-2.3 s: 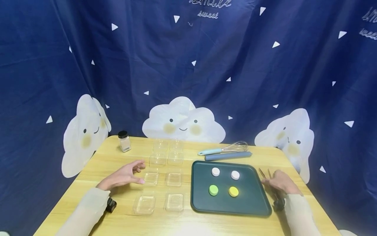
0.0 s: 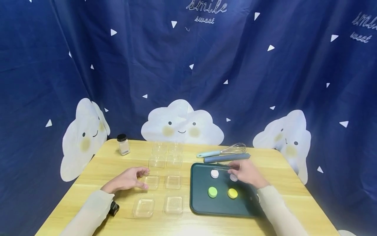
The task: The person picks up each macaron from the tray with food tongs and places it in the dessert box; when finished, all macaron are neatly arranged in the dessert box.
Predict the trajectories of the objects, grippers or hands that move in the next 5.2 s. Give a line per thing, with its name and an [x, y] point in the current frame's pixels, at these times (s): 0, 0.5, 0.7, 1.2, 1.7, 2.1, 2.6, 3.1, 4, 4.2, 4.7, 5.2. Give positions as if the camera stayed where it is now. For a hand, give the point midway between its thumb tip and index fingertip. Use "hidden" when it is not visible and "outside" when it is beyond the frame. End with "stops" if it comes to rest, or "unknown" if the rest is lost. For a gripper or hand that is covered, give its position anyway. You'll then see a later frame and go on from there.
metal food tongs: [223, 167] [222, 173] [222, 173] [222, 173] [223, 166] [218, 156] [203, 153] [186, 157] [162, 169] [160, 173] [159, 179] [159, 179]
pale pink macaron: [214, 174] [214, 174] [214, 174] [214, 173] [214, 165] [208, 152] [194, 149] [175, 153] [151, 169] [150, 173] [150, 180] [150, 181]
right hand: [227, 170] [225, 176] [226, 177] [227, 177] [227, 171] [221, 160] [207, 156] [188, 160] [164, 173] [162, 175] [165, 181] [164, 182]

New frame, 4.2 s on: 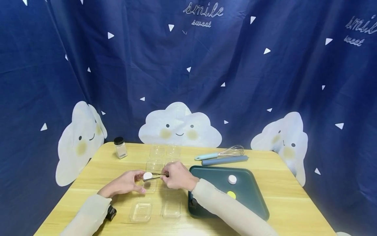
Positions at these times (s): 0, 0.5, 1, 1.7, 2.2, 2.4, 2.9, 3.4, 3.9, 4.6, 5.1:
metal food tongs: [157, 176] [156, 182] [156, 182] [156, 182] [157, 180] [157, 180] [172, 170] [200, 158] [221, 162] [239, 175] [238, 178]
pale pink macaron: [148, 176] [148, 183] [148, 184] [148, 184] [147, 183] [147, 184] [147, 185] hidden hidden hidden hidden
left hand: [145, 183] [145, 183] [145, 183] [145, 183] [145, 183] [145, 182] [148, 174] [166, 180] [168, 182] stops
right hand: [160, 178] [162, 184] [162, 185] [162, 184] [161, 181] [161, 181] [175, 170] [204, 162] [226, 166] [244, 177] [243, 181]

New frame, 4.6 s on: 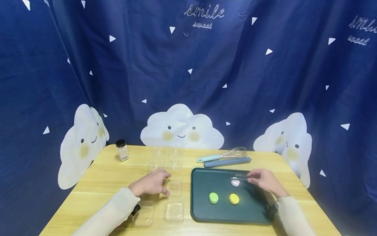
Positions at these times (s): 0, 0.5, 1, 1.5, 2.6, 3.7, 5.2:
metal food tongs: [242, 177] [241, 180] [244, 182] [244, 182] [232, 166] [190, 179] [182, 186]
pale pink macaron: [235, 182] [235, 182] [235, 181] [235, 180] [222, 162] [180, 178] [173, 187]
right hand: [246, 179] [246, 184] [249, 185] [249, 185] [235, 170] [193, 182] [185, 188]

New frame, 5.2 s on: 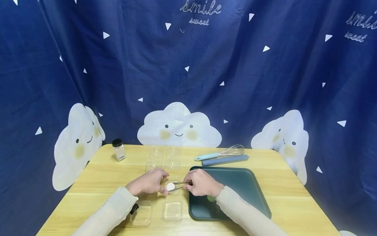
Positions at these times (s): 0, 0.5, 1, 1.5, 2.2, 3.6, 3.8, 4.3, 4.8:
metal food tongs: [180, 185] [181, 183] [185, 179] [190, 174] [211, 162] [225, 189] [225, 192] stops
left hand: [167, 186] [167, 186] [167, 186] [166, 182] [146, 176] [136, 208] [136, 209] [138, 211] [139, 211]
right hand: [183, 187] [185, 185] [188, 181] [194, 176] [214, 163] [231, 191] [231, 193] stops

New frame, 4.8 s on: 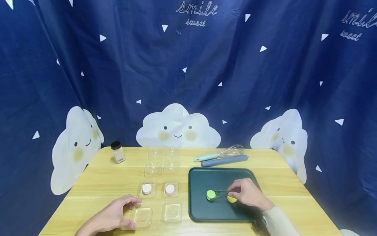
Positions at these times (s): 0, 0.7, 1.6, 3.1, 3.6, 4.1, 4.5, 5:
metal food tongs: [221, 193] [223, 183] [208, 165] [155, 207] stops
green macaron: [211, 195] [211, 182] [196, 159] [142, 213] stops
right hand: [227, 195] [229, 186] [213, 167] [159, 207] stops

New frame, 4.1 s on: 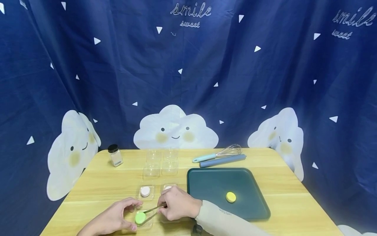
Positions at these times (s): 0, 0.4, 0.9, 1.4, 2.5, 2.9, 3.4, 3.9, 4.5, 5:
metal food tongs: [153, 211] [153, 211] [154, 211] [160, 202] [221, 165] [237, 171] [238, 193] stops
left hand: [139, 215] [139, 215] [138, 216] [138, 210] [165, 202] [167, 209] [168, 212] stops
right hand: [156, 211] [157, 210] [158, 210] [164, 201] [226, 169] [243, 173] [244, 193] stops

